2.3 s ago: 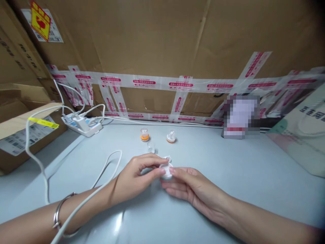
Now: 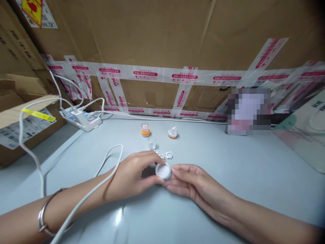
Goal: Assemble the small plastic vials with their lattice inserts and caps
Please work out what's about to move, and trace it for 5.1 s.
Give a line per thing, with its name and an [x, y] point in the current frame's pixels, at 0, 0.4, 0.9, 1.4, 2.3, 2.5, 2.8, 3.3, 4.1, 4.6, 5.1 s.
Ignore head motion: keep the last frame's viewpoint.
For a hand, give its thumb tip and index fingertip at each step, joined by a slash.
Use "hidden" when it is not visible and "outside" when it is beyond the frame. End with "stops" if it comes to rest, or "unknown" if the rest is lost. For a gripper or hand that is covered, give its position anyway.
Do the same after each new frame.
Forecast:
white round plastic base: [163, 171] [165, 168] [167, 169] [167, 172] [166, 165] [166, 165] [166, 163] [167, 164] [167, 166] [167, 168] [161, 176]
left hand: [164, 181]/[167, 168] [165, 176]/[173, 156] [166, 177]/[172, 159] [162, 176]/[172, 164] [164, 175]/[172, 155] [165, 173]/[171, 155] [166, 170]/[172, 155] [169, 173]/[172, 160] [166, 173]/[172, 157] [166, 175]/[172, 159] [161, 182]/[170, 172]
right hand: [170, 168]/[165, 174] [174, 166]/[167, 165] [176, 167]/[172, 167] [173, 169]/[166, 170] [177, 164]/[169, 164] [177, 163]/[170, 163] [177, 161]/[170, 163] [176, 160]/[167, 165] [176, 164]/[169, 166] [174, 165]/[165, 166] [173, 176]/[168, 183]

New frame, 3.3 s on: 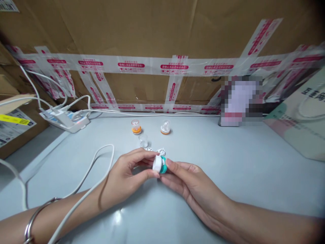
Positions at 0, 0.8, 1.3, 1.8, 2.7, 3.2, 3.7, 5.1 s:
white round plastic base: [157, 163] [157, 166] [157, 168] [151, 176] [160, 176] [163, 182] [163, 181] [158, 172]
teal cap: [164, 165] [163, 165] [162, 166] [162, 172] [161, 183] [163, 189] [162, 187] hidden
left hand: [159, 172]/[162, 158] [156, 173]/[162, 156] [156, 175]/[162, 157] [152, 183]/[160, 171] [156, 193]/[160, 168] [154, 191]/[163, 183] [150, 185]/[164, 177] [156, 183]/[157, 178]
right hand: [166, 158]/[157, 164] [166, 162]/[159, 165] [164, 164]/[155, 166] [162, 176]/[157, 184] [172, 183]/[164, 175] [173, 192]/[162, 182] [173, 186]/[160, 179] [166, 180]/[158, 177]

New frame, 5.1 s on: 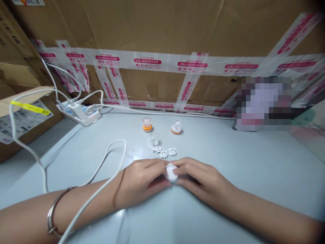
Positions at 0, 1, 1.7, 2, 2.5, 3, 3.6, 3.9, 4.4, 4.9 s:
white round plastic base: [172, 172] [171, 169] [172, 168] [174, 165] [176, 162] [175, 165] [171, 166] [169, 171] stops
left hand: [169, 183]/[171, 178] [168, 174]/[174, 165] [168, 173]/[175, 162] [169, 171]/[176, 156] [169, 169]/[178, 155] [169, 173]/[176, 162] [171, 175]/[176, 160] [167, 177]/[175, 166] [169, 185]/[168, 165] [170, 181]/[170, 166]
right hand: [180, 181]/[172, 177] [172, 178]/[173, 169] [175, 177]/[171, 163] [177, 173]/[173, 157] [181, 162]/[173, 162] [180, 164]/[171, 158] [178, 167]/[171, 168] [174, 172]/[175, 156] [175, 174]/[170, 165] [176, 176]/[170, 166]

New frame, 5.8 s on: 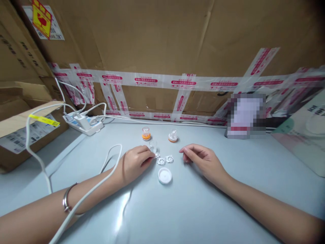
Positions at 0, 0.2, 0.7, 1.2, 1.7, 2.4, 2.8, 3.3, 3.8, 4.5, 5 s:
white lattice insert: [156, 155] [162, 153] [176, 153] [175, 154] [169, 162] [167, 166] [168, 167] [167, 167] [170, 168] [158, 155] [160, 157]
white lattice insert: [161, 161] [161, 161] [161, 161] [160, 158] [165, 162] [166, 166] [168, 168] [166, 168] [169, 169] [158, 156] [160, 157]
left hand: [152, 157]/[156, 158] [159, 157]/[159, 153] [159, 159]/[163, 158] [157, 159]/[161, 160] [163, 164]/[168, 160] [165, 170]/[170, 162] [167, 172]/[167, 167] [166, 170]/[165, 169] [168, 172]/[168, 170] [159, 159]/[160, 154] [160, 159]/[163, 154]
right hand: [184, 149]/[181, 154] [178, 155]/[175, 151] [173, 153]/[173, 153] [174, 155]/[176, 153] [169, 163]/[167, 158] [170, 161]/[169, 163] [170, 162]/[173, 167] [168, 168]/[172, 168] [168, 169]/[174, 172] [171, 162]/[167, 156] [168, 165]/[167, 156]

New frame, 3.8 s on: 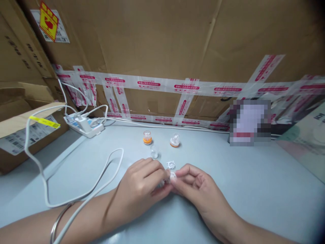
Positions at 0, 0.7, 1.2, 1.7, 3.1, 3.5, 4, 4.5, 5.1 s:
white lattice insert: [173, 176] [160, 161] [163, 163] [166, 169] [174, 161] [181, 173] [174, 176] [173, 171] [171, 172]
white lattice insert: [172, 177] [160, 162] [162, 163] [166, 169] [174, 162] [180, 174] [174, 176] [172, 172] [171, 173]
white lattice insert: [171, 165] [171, 165] [168, 166] [168, 166] [174, 161] [181, 173] [175, 175] [173, 171] [172, 171]
left hand: [170, 181]/[171, 178] [161, 165]/[162, 160] [162, 166]/[165, 160] [167, 172]/[171, 167] [168, 163]/[175, 160] [170, 177]/[182, 169] [170, 180]/[175, 169] [168, 175]/[171, 165] [168, 175]/[170, 168]
right hand: [171, 178]/[177, 180] [173, 169]/[169, 162] [170, 171]/[169, 162] [171, 167]/[169, 165] [176, 164]/[169, 161] [178, 165]/[170, 160] [176, 173]/[167, 167] [173, 177]/[162, 167] [173, 175]/[164, 163]

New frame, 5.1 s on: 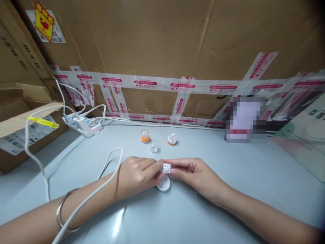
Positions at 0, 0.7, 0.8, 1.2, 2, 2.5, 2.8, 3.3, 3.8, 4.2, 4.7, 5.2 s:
white lattice insert: [167, 168] [171, 167] [171, 167] [168, 171] [163, 178] [163, 178] [163, 180] [163, 178] [162, 177] [162, 177] stops
white lattice insert: [167, 169] [170, 168] [170, 168] hidden hidden hidden hidden hidden [162, 177] [162, 177] hidden hidden
white lattice insert: [167, 167] [171, 167] [171, 167] hidden hidden hidden hidden hidden [162, 177] [162, 177] hidden hidden
clear plastic vial: [154, 147] [154, 147] [154, 147] [154, 147] [154, 147] [154, 147] [154, 147] [154, 147] [154, 147] [155, 147] [164, 175] [163, 174]
left hand: [163, 171]/[166, 165] [166, 173]/[169, 167] [166, 174]/[169, 169] [166, 172]/[173, 166] [163, 182]/[164, 180] [162, 175]/[170, 173] [162, 177]/[169, 178] [158, 177]/[163, 187] [156, 154]/[160, 144] [155, 151]/[159, 146] [162, 182]/[169, 172] [164, 181]/[160, 176]
right hand: [168, 171]/[160, 160] [169, 167]/[174, 161] [168, 169]/[174, 163] [170, 170]/[173, 163] [165, 193]/[161, 175] [166, 190]/[162, 176] [165, 190]/[160, 176] [165, 190]/[161, 182] [166, 187]/[161, 175] [166, 186]/[161, 175] [165, 185]/[162, 176] [163, 184]/[160, 175]

